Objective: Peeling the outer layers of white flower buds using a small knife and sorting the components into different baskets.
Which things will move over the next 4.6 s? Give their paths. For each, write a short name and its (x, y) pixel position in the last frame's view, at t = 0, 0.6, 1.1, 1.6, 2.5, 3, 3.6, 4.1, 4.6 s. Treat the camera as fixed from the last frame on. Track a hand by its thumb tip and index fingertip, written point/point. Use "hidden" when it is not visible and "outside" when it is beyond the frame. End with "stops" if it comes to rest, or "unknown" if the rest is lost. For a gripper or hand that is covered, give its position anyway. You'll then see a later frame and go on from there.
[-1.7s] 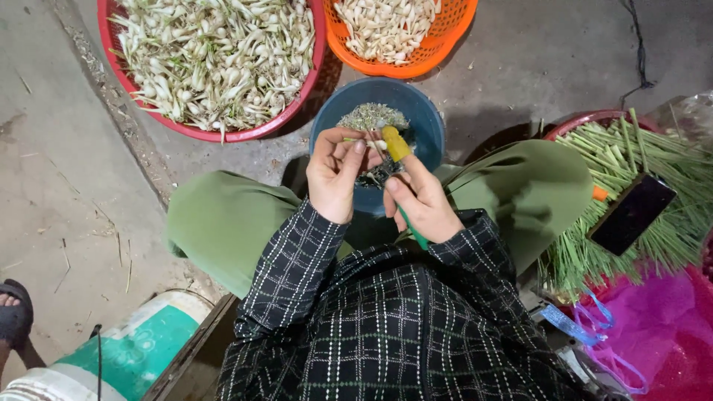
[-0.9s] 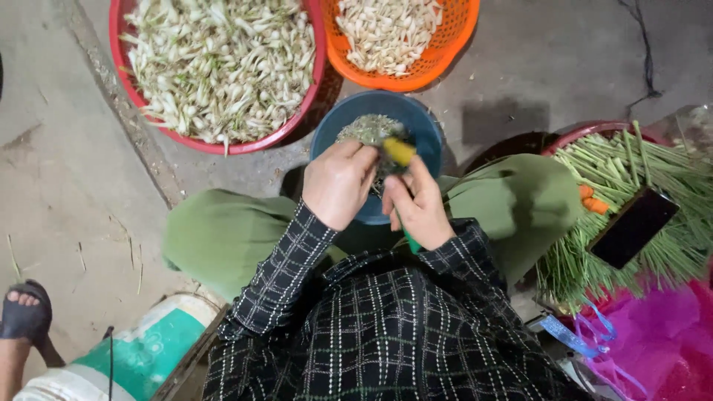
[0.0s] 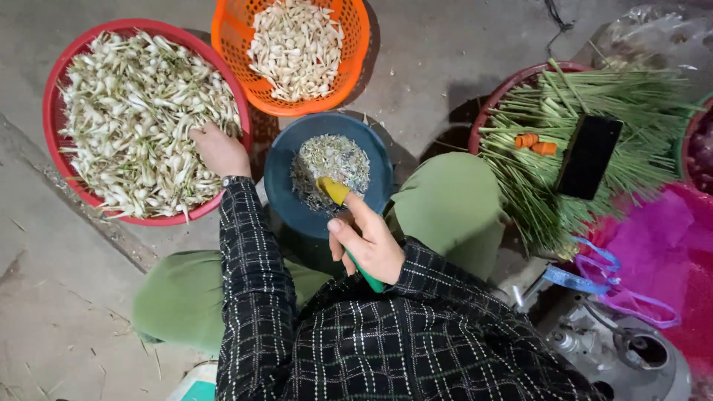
small knife with green handle: (348, 239) (318, 247) (303, 226) (285, 229) (297, 237) (308, 231) (303, 235) stops
small bunch of white buds: hidden (175, 147) (158, 151) (246, 220) (244, 210) (241, 216) (258, 216) (258, 228) (260, 229)
left hand: (222, 138)/(216, 133) (191, 145)/(182, 146) (164, 150)/(153, 144) (259, 215)/(254, 203) (256, 217)/(244, 197) (247, 215)/(236, 185) (264, 216)/(257, 197) (265, 227)/(260, 214) (266, 227)/(262, 216)
right hand: (335, 222)/(324, 188) (304, 232)/(292, 198) (292, 219)/(278, 188) (283, 235)/(267, 213) (291, 225)/(270, 199) (301, 220)/(281, 194) (303, 233)/(278, 198) (302, 240)/(272, 208) (308, 239)/(279, 209)

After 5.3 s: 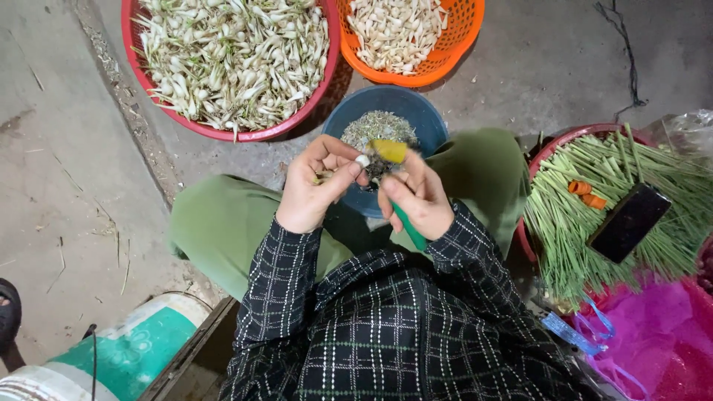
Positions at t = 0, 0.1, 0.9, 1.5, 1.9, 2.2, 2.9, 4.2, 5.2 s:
small bunch of white buds: (352, 164) (350, 160) (351, 157) (354, 160) (354, 152) (355, 149) (356, 157) (367, 149) (367, 154)
left hand: (359, 164)/(360, 153) (357, 159)/(357, 148) (361, 158)/(356, 144) (364, 162)/(359, 153) (359, 156)/(352, 138) (354, 151)/(352, 138) (363, 154)/(363, 149) (362, 151)/(363, 132) (363, 155)/(362, 143)

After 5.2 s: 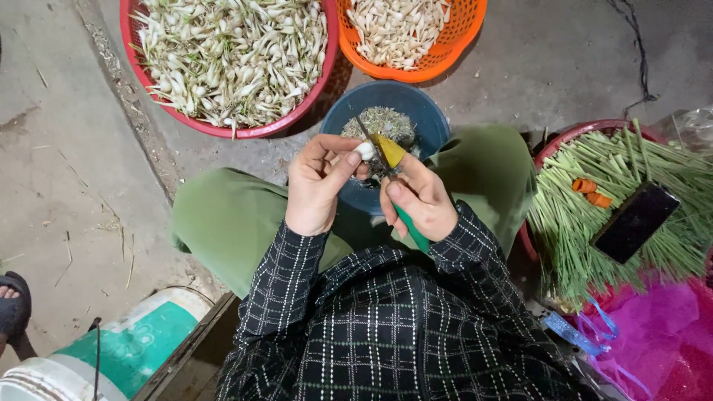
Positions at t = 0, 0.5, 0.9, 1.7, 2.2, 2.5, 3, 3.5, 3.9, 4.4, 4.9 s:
small knife with green handle: (388, 178) (397, 181) (394, 177) (387, 187) (387, 187) (384, 178) (387, 181) (389, 177) (396, 171) (454, 140) (398, 170)
left hand: (358, 153)/(357, 140) (364, 158)/(364, 143) (359, 152)/(358, 135) (359, 149)/(349, 131) (357, 149)/(350, 134) (355, 148)/(347, 134) (353, 147)/(335, 114) (356, 148)/(353, 133) (375, 154)/(380, 149) (354, 31)/outside (265, 48)/(260, 40)
right hand: (390, 183)/(374, 144) (397, 174)/(388, 138) (395, 176)/(384, 133) (390, 179)/(383, 139) (390, 177)/(381, 143) (387, 181)/(378, 146) (389, 180)/(377, 143) (390, 177)/(385, 144) (402, 176)/(400, 138) (455, 134)/(462, 95) (395, 160)/(391, 118)

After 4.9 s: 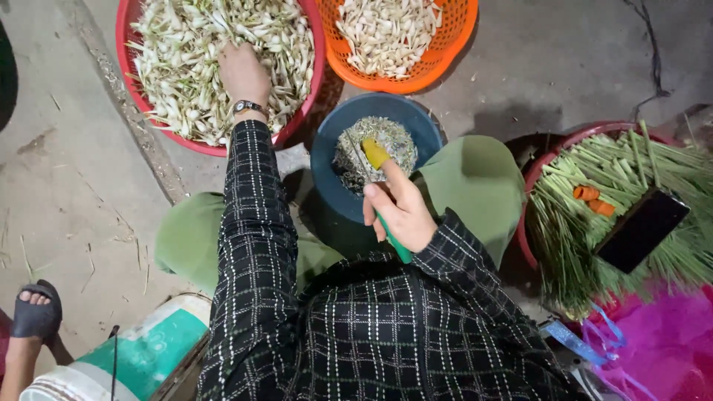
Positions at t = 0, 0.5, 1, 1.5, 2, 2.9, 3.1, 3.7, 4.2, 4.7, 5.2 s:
small knife with green handle: (373, 195) (368, 205) (361, 198) (356, 199) (356, 199) (352, 205) (354, 209) (373, 186) (377, 198) (361, 214) (352, 203)
plump white bud with short stem: hidden hidden (323, 166) (323, 175) (325, 175) (333, 166) (334, 166) (332, 166) (332, 169) (334, 171) (338, 165)
left hand: (255, 65)/(250, 58) (234, 57)/(233, 50) (320, 173)/(316, 153) (323, 182)/(317, 166) (325, 181)/(319, 168) (327, 177)/(323, 158) stops
right hand: (369, 187)/(366, 143) (361, 188)/(357, 146) (367, 200)/(350, 159) (358, 207)/(340, 168) (359, 207)/(340, 168) (351, 208)/(350, 161) (356, 200)/(349, 160) (373, 191)/(365, 158) (375, 184)/(365, 163) (362, 201)/(351, 161) (353, 207)/(353, 161)

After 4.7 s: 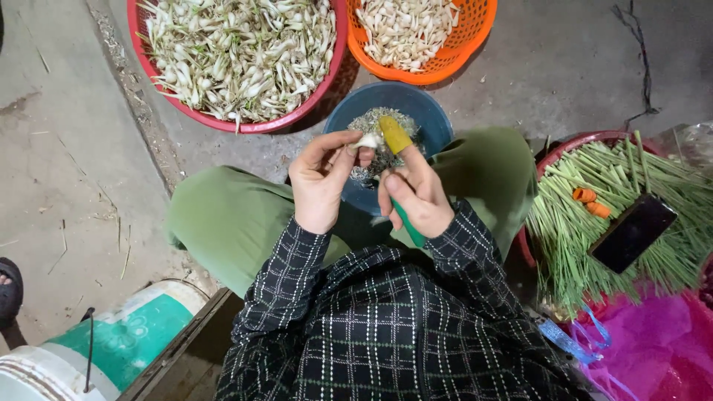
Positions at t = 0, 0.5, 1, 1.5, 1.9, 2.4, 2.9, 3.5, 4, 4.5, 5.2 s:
small knife with green handle: (388, 187) (377, 177) (382, 180) (381, 179) (382, 178) (392, 186) (392, 172) (403, 173) (410, 186) (461, 119) (407, 122)
plump white bud with short stem: (365, 140) (366, 137) (369, 141) (370, 142) (370, 140) (369, 139) (362, 139) (372, 123) hidden hidden hidden
left hand: (354, 145)/(355, 132) (355, 149)/(349, 134) (359, 149)/(355, 135) (356, 148)/(354, 136) (360, 148)/(357, 141) (361, 145)/(358, 138) (358, 145)/(352, 132) (373, 131)/(368, 115) (388, 157)/(393, 150) (432, 91)/(439, 66) (268, 27)/(263, 15)
right hand: (391, 173)/(382, 133) (378, 181)/(381, 135) (382, 180)/(381, 137) (381, 180)/(377, 143) (386, 180)/(377, 151) (397, 171)/(381, 141) (394, 174)/(376, 143) (404, 160)/(395, 129) (410, 184)/(406, 149) (466, 112)/(466, 76) (405, 117)/(402, 80)

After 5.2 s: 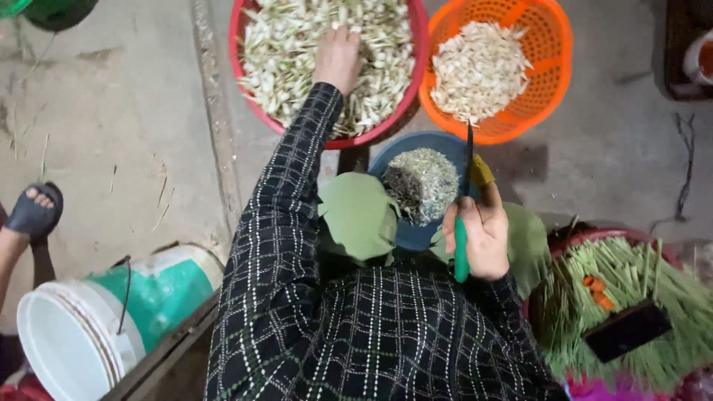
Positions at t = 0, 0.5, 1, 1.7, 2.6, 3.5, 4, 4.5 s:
small knife with green handle: (466, 200) (438, 196) (437, 211) (405, 227) (411, 229) (411, 225) (415, 228) (409, 221)
few slender white buds: hidden (326, 84) (353, 172) (390, 204) (379, 201) (392, 203) (388, 210) (394, 214)
left hand: (353, 53)/(352, 42) (328, 86)/(327, 78) (367, 177)/(368, 167) (402, 203)/(409, 196) (389, 211)/(391, 194) (402, 207)/(400, 196) (396, 209)/(397, 206) (397, 211)/(400, 207)
right hand: (466, 198)/(471, 161) (442, 194)/(437, 157) (439, 213)/(429, 183) (409, 237)/(410, 199) (416, 236)/(415, 195) (413, 235)/(417, 193) (417, 235)/(414, 197) (412, 234)/(413, 198)

